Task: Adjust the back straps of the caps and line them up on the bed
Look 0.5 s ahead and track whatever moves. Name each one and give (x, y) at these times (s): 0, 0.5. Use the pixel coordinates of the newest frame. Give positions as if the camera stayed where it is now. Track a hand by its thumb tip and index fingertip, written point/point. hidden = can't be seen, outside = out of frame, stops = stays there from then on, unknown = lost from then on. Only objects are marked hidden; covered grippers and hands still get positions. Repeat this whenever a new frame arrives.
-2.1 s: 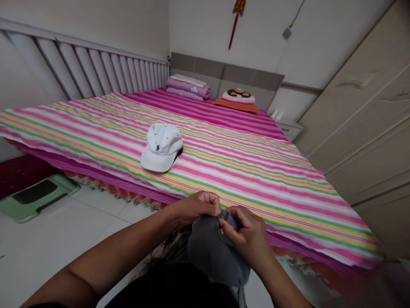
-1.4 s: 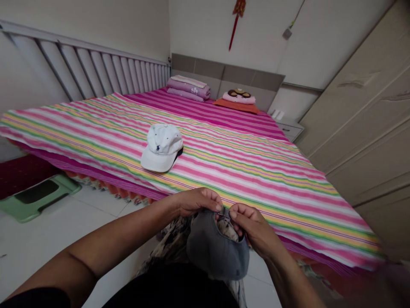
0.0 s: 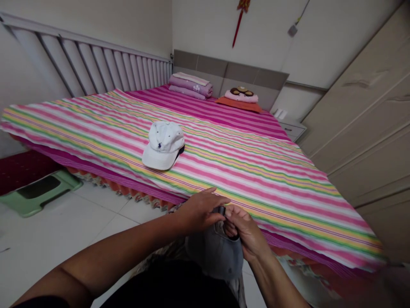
left hand: (226, 218)/(232, 204) (223, 200)/(221, 198)

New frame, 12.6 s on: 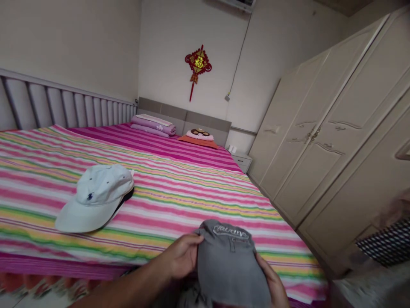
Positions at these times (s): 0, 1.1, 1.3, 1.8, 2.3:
gray baseball cap: (231, 261) (224, 211) (224, 212) (224, 213) hidden

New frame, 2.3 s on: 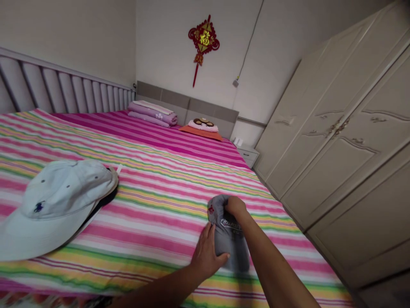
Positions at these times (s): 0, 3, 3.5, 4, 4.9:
white baseball cap with navy logo: (59, 203) (59, 203) (58, 194) (113, 174) outside

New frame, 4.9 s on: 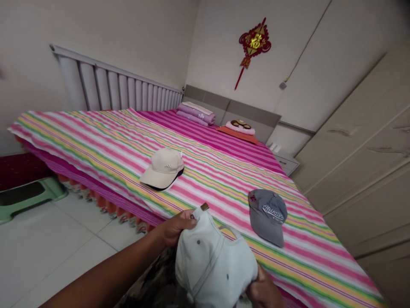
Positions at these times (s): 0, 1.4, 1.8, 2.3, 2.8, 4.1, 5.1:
white baseball cap with navy logo: (215, 261) (196, 300) (196, 304) (196, 305) (196, 307) (201, 304) (196, 296)
left hand: (197, 223)/(203, 223) (212, 249)/(212, 256) (211, 253)/(211, 258) (213, 255)/(212, 258) (217, 259)/(214, 262) (220, 260)/(221, 246) (215, 256)/(216, 240)
right hand: (250, 281)/(233, 249) (234, 255)/(237, 268) (230, 254)/(234, 270) (228, 258)/(231, 274) (228, 261)/(230, 274) (231, 251)/(233, 261) (223, 245)/(224, 256)

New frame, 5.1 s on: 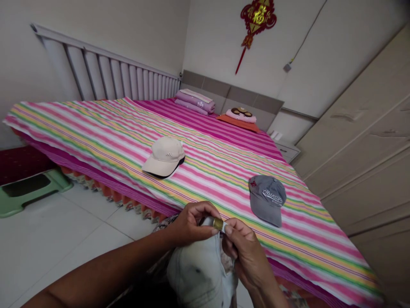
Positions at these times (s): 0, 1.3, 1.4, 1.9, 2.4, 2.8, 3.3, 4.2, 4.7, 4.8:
left hand: (218, 232)/(219, 219) (217, 232)/(218, 220) (217, 231)/(218, 218) (216, 227)/(218, 215) (217, 228)/(221, 216) (216, 222)/(217, 214) (213, 218)/(213, 210) stops
right hand: (225, 223)/(226, 232) (222, 223)/(224, 233) (223, 223)/(225, 233) (224, 221)/(225, 231) (222, 220)/(223, 231) (224, 219)/(223, 231) (223, 219)/(222, 226) (219, 219)/(218, 229) stops

